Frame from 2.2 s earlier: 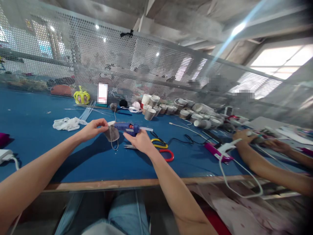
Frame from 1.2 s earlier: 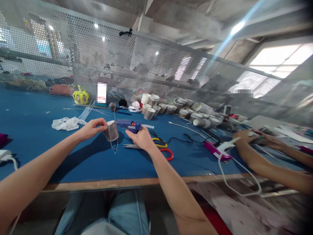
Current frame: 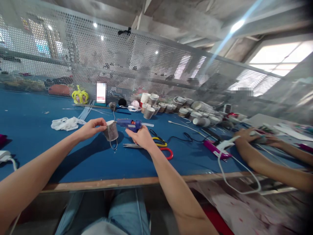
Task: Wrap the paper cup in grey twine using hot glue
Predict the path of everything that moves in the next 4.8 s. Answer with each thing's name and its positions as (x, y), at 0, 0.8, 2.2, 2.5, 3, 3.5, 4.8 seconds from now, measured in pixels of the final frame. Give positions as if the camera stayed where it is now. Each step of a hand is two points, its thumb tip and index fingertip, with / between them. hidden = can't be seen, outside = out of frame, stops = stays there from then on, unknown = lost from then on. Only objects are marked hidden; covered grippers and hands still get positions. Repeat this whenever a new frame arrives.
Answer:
twine-wrapped paper cup: (111, 131) (111, 131) (111, 131) (111, 131) (110, 131) (109, 132) (110, 138)
blue hot glue gun: (130, 125) (127, 126) (131, 125) (134, 121) (137, 123) (132, 126) (139, 128)
grey twine strand: (114, 145) (114, 145) (114, 145) (114, 145) (114, 145) (114, 145) (116, 127)
right hand: (128, 130)/(133, 138) (125, 132)/(129, 139) (127, 130)/(131, 138) (129, 128)/(131, 133) (135, 123)/(137, 130) (130, 125)/(135, 128) (119, 128)/(122, 130)

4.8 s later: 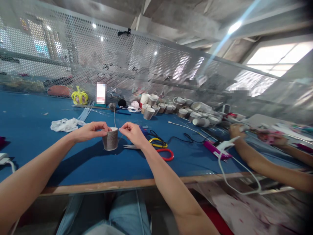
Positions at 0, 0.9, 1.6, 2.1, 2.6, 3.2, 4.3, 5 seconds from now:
blue hot glue gun: (143, 131) (143, 131) (143, 131) (143, 131) (143, 131) (136, 128) (129, 130) (129, 130)
grey twine strand: (116, 128) (116, 128) (115, 127) (116, 127) (112, 137) (117, 134) stops
right hand: (119, 129)/(122, 131) (116, 133)/(114, 134) (112, 134)/(111, 135) (113, 134)/(111, 133) (112, 140)/(110, 142) (140, 132)/(142, 132) (126, 137)/(127, 143) (126, 137)/(129, 146)

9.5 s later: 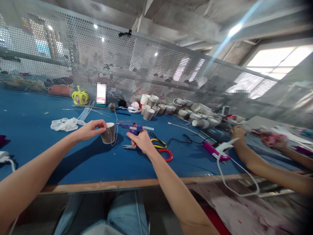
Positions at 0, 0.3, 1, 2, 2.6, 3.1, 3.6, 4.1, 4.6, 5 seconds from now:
blue hot glue gun: (132, 127) (138, 123) (139, 129) stops
grey twine strand: (117, 133) (117, 133) (117, 133) (116, 128) (116, 127) (116, 126) (116, 125) (115, 126) (115, 126) (108, 141)
left hand: (106, 129)/(107, 131) (106, 128)/(106, 130) (106, 130)/(108, 131) (107, 132)/(107, 134) (106, 131)/(106, 133) (103, 124)/(103, 122) (104, 122)/(106, 116) (110, 133)/(110, 133) (108, 133)/(109, 134) (107, 130)/(108, 131)
right hand: (128, 133)/(130, 139) (136, 126)/(138, 130) (123, 129)/(128, 131) (118, 129)/(119, 130) (117, 130)/(114, 131) (116, 129)/(113, 130) (116, 130)/(113, 130) (115, 131)/(112, 133) (114, 133)/(113, 131) (110, 146)/(108, 150)

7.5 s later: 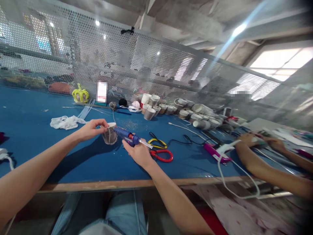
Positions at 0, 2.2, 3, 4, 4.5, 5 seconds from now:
blue hot glue gun: (128, 136) hidden (131, 134) (136, 127) (140, 129) (140, 129)
grey twine strand: (109, 138) (109, 138) (109, 138) (109, 138) (107, 134) (114, 128)

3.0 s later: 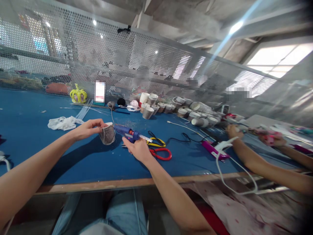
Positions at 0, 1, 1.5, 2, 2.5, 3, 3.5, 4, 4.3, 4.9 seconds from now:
twine-wrapped paper cup: (107, 134) (106, 133) (106, 134) (107, 135) (107, 137) (106, 139) stops
blue hot glue gun: (128, 133) (134, 126) (137, 128) stops
grey twine strand: (105, 138) (105, 138) (105, 134) (112, 128) (113, 129) (112, 128) (111, 126) stops
left hand: (103, 130)/(103, 131) (102, 130)/(102, 130) (103, 130)/(104, 131) (103, 132)/(104, 133) (105, 133)/(105, 135) (104, 132)/(105, 134) (97, 117)/(95, 119) (99, 120)/(98, 120) (101, 118)/(100, 120) (108, 133)/(106, 135)
right hand: (124, 138)/(127, 147) (132, 126)/(134, 132) (105, 138)/(112, 137) (116, 129)/(118, 131) (116, 130)/(117, 131) (116, 130)/(113, 131) unknown

